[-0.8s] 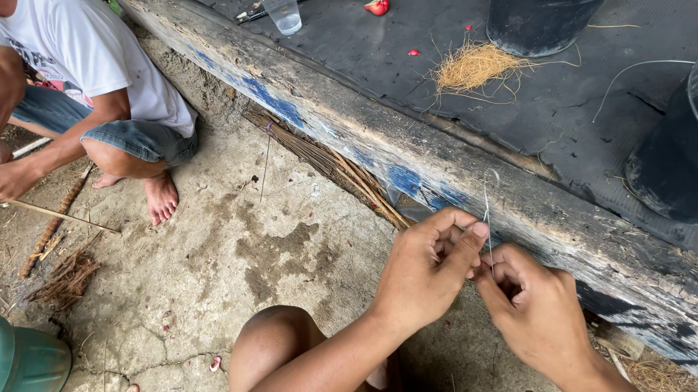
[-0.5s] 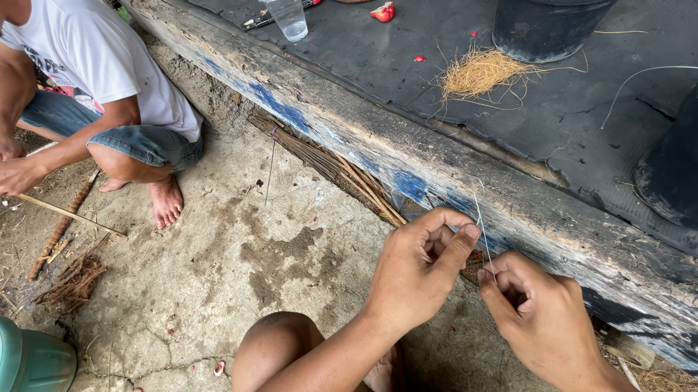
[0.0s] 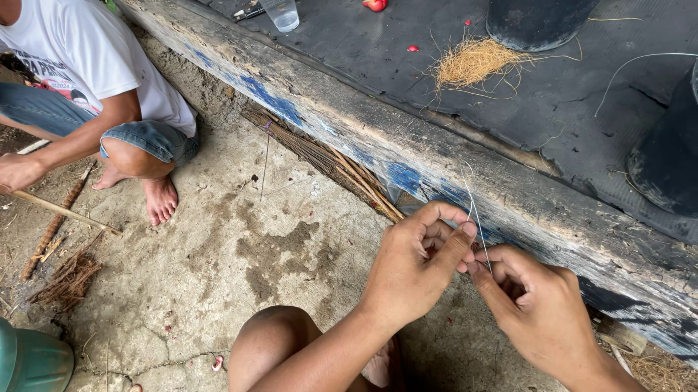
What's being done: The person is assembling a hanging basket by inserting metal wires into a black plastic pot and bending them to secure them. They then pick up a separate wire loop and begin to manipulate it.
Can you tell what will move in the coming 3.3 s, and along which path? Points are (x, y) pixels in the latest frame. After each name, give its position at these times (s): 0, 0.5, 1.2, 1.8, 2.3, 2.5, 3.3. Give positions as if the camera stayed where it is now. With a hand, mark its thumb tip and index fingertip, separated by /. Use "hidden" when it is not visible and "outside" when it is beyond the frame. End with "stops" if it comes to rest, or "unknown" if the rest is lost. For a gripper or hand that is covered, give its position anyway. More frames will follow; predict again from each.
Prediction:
thin metal wire with hooked end: (480, 232) (477, 243) (468, 246) (465, 247) (456, 248) (449, 245) (446, 244)
left hand: (468, 237)/(472, 230) (471, 243)/(479, 230) (464, 224)/(466, 211) (457, 223)/(460, 210) (448, 221)/(451, 211) (444, 220)/(450, 211) (436, 221)/(439, 214)
right hand: (474, 276)/(479, 265) (481, 273)/(476, 264) (476, 273)/(479, 247) (477, 269)/(474, 243) (473, 274)/(471, 262) (466, 280)/(462, 259) (487, 276)/(490, 279)

